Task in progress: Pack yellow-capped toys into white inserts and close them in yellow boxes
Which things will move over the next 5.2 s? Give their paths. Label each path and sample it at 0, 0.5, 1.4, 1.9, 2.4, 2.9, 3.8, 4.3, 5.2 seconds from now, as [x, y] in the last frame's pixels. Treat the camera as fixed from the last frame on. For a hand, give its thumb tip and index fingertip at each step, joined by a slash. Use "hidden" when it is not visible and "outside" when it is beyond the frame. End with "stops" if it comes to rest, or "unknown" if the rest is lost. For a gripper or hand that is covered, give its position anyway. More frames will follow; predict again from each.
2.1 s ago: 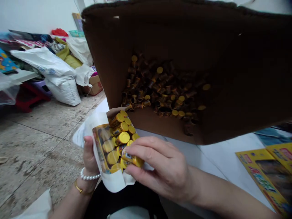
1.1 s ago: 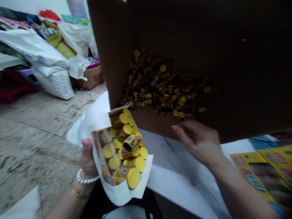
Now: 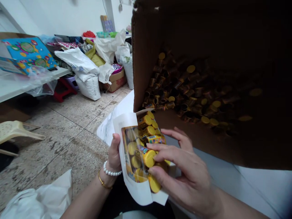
yellow-capped toy cup: [147, 156] [147, 158] [147, 157] [149, 157] [148, 159] [147, 159] [144, 162] stops
yellow-capped toy cup: hidden hidden [181, 143] [160, 136] [150, 139] [148, 139] [148, 142] stops
right hand: [154, 162]/[155, 162] [164, 149]/[154, 135] [181, 148]/[176, 139] [161, 138]/[161, 130] [155, 140]/[150, 130] [154, 164]/[144, 151] [185, 116]/[183, 114] unknown

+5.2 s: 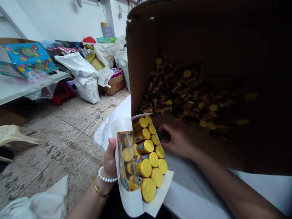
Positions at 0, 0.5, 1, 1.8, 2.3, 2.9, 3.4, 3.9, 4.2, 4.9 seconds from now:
yellow-capped toy cup: [146, 147] [144, 147] [141, 154] [140, 154] [139, 155] [140, 154] [141, 152] [143, 153] [140, 152] [144, 155]
toy cup with dark end: [163, 136] [157, 141] hidden hidden hidden hidden hidden hidden hidden hidden
yellow-capped toy cup: hidden hidden hidden [185, 128] [171, 129] [148, 132] [145, 137] [145, 135] [143, 132] [143, 142]
left hand: [112, 137]/[132, 135] [113, 137]/[135, 134] [113, 139]/[134, 136] [115, 139]/[133, 139] [112, 138]/[133, 139] [115, 138]/[136, 138] [116, 138]/[137, 137] [117, 137]/[140, 139] [118, 136]/[141, 134] [121, 137]/[142, 137]
right hand: [162, 138]/[161, 132] [162, 146]/[156, 134] [171, 134]/[171, 128] [187, 114]/[185, 113] [174, 130]/[170, 123] [153, 137]/[159, 128] [150, 143]/[152, 128] [154, 140]/[156, 131] [155, 144]/[155, 141] [155, 146]/[144, 140]

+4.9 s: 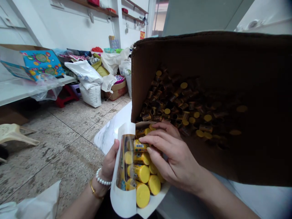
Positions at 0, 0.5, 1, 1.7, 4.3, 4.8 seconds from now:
yellow window box with white interior: [137, 170] [138, 169] [140, 165] [138, 166] [163, 182] [161, 182]
right hand: [151, 148]/[141, 142] [142, 153]/[142, 143] [176, 117]/[173, 113] [152, 133]/[150, 122] [195, 173]/[186, 156] [187, 168]/[186, 149]

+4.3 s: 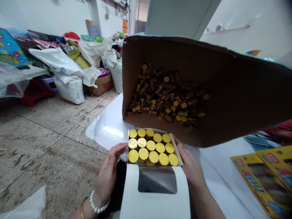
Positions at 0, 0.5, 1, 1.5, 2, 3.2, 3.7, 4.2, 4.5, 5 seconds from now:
yellow window box with white interior: [153, 155] [151, 155] [152, 154] [151, 155] [153, 147] [154, 148] [160, 161] [160, 159] [159, 157] [158, 162]
right hand: [175, 143]/[169, 134] [170, 142]/[169, 129] [169, 143]/[167, 136] [176, 150]/[168, 135] [172, 148]/[168, 140] [169, 157]/[167, 129] [176, 181]/[176, 147] [177, 172]/[172, 145] [175, 166]/[177, 137] [180, 179]/[179, 149]

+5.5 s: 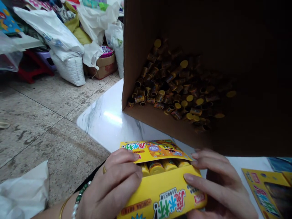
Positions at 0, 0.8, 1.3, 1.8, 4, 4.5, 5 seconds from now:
yellow window box with white interior: [160, 182] [162, 179] [157, 177] [156, 176] [158, 172] [160, 174] [162, 176]
left hand: [132, 199]/[145, 179] [142, 202]/[140, 166] [138, 187]/[138, 163] [133, 188]/[136, 167] [117, 175]/[131, 160] [135, 190]/[130, 160] [132, 188]/[132, 160]
right hand: [192, 213]/[188, 176] [191, 206]/[186, 159] [189, 189]/[188, 154] [181, 200]/[180, 153] unknown

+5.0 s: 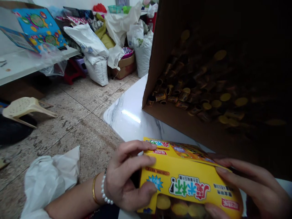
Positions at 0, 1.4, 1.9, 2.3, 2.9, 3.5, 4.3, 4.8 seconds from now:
yellow window box with white interior: [187, 181] [189, 188] [190, 187] [185, 182] [184, 179] [186, 187] [181, 177] [190, 174]
left hand: [154, 185]/[156, 158] [152, 205]/[154, 170] [152, 200]/[155, 166] [149, 158]/[155, 141] [170, 150]/[162, 143] [171, 173]/[169, 151] [167, 136]/[163, 144] unknown
right hand: [209, 193]/[216, 167] [210, 193]/[210, 176] [211, 192]/[208, 172] [211, 173]/[223, 154] [227, 167]/[208, 145] [205, 162]/[204, 164] [206, 154]/[202, 161] outside/[203, 197]

